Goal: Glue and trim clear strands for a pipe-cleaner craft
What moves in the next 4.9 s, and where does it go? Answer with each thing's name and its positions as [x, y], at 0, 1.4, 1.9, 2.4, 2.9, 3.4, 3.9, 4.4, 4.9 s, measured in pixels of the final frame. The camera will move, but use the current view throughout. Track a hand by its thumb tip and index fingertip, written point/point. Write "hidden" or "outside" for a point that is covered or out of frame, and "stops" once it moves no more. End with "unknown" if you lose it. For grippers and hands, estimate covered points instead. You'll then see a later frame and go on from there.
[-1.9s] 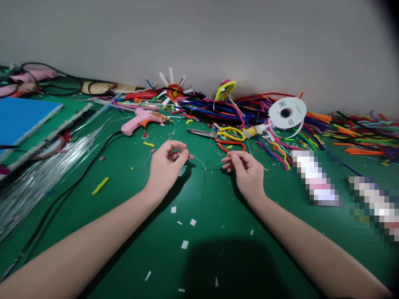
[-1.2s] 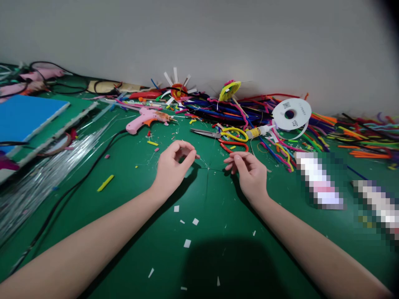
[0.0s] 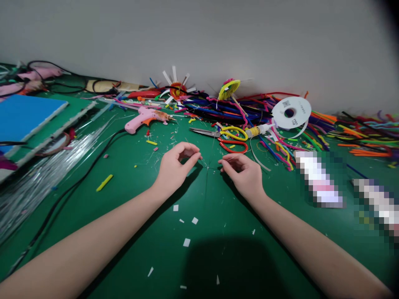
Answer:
left hand: [200, 155]/[199, 153] [200, 153]/[196, 147] [202, 156]/[198, 147] [203, 157]/[199, 148] [202, 156]/[197, 148] [202, 156]/[199, 154] [202, 157]/[199, 150] [182, 144]/[182, 140] [182, 144]/[182, 140]
right hand: [222, 162]/[222, 160] [223, 162]/[223, 160] [221, 162]/[222, 159] [221, 163]/[224, 158] [221, 164]/[224, 157] [222, 162]/[223, 160] [222, 163]/[225, 157] [222, 170]/[221, 170] [214, 173]/[214, 175]

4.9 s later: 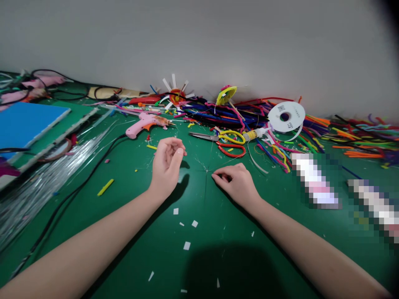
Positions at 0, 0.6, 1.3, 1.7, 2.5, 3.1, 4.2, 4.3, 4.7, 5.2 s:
left hand: [182, 148]/[182, 145] [182, 147]/[183, 146] [181, 148]/[183, 145] [181, 148]/[183, 145] [183, 149]/[184, 146] [191, 160]/[195, 154] [201, 165]/[202, 163] stops
right hand: [213, 176]/[213, 178] [218, 179]/[218, 182] [256, 152]/[256, 153] [274, 148]/[274, 151] [240, 161]/[237, 158] [228, 171]/[226, 162] [219, 170]/[219, 166] [219, 170]/[218, 166] [220, 167]/[218, 168] [220, 167]/[218, 170]

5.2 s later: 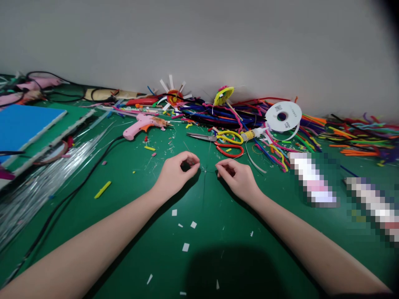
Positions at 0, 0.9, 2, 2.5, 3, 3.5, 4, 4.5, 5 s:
left hand: [199, 165]/[199, 164] [198, 165]/[198, 164] [198, 165]/[199, 164] [199, 165]/[200, 163] [187, 164]/[196, 158] [174, 153]/[181, 146] stops
right hand: [218, 167]/[216, 170] [219, 168]/[217, 170] [218, 168]/[218, 171] [217, 168]/[216, 167] [234, 162]/[233, 160] [245, 158]/[243, 157] [253, 156]/[247, 158] [249, 151]/[244, 149] [238, 165]/[234, 166]

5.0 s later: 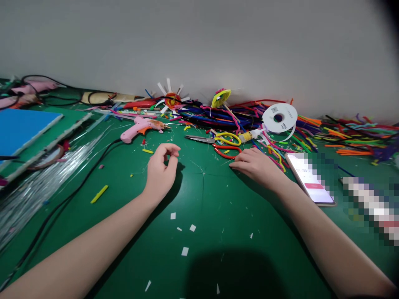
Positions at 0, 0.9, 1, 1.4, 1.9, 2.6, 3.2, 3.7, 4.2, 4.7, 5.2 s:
right hand: [237, 167]/[232, 168] [234, 175]/[233, 176] [234, 175]/[233, 177] [233, 171]/[229, 174] [257, 147]/[251, 142] [270, 146]/[264, 144] [250, 141]/[246, 140] [228, 133]/[221, 133] [215, 130]/[201, 133] [212, 129]/[205, 130] [206, 131]/[206, 133]

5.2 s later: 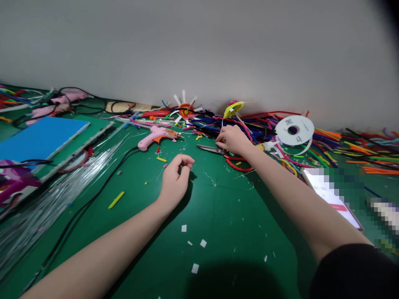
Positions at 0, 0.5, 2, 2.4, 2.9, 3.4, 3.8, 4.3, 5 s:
right hand: [218, 142]/[217, 143] [218, 140]/[215, 140] [222, 131]/[221, 132] [258, 135]/[260, 135] [254, 192]/[252, 192] [234, 202]/[230, 202] [236, 210]/[234, 216] [236, 206]/[236, 213] [223, 197]/[225, 202]

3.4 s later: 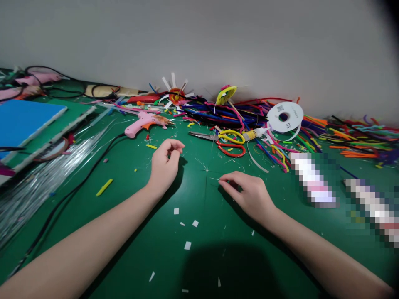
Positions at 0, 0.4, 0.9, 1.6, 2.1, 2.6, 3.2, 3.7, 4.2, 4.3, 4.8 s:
right hand: [224, 183]/[220, 184] [226, 190]/[224, 196] [226, 187]/[226, 193] [214, 179]/[216, 184] [213, 179]/[216, 184] [212, 180]/[218, 186] [213, 179]/[217, 184] stops

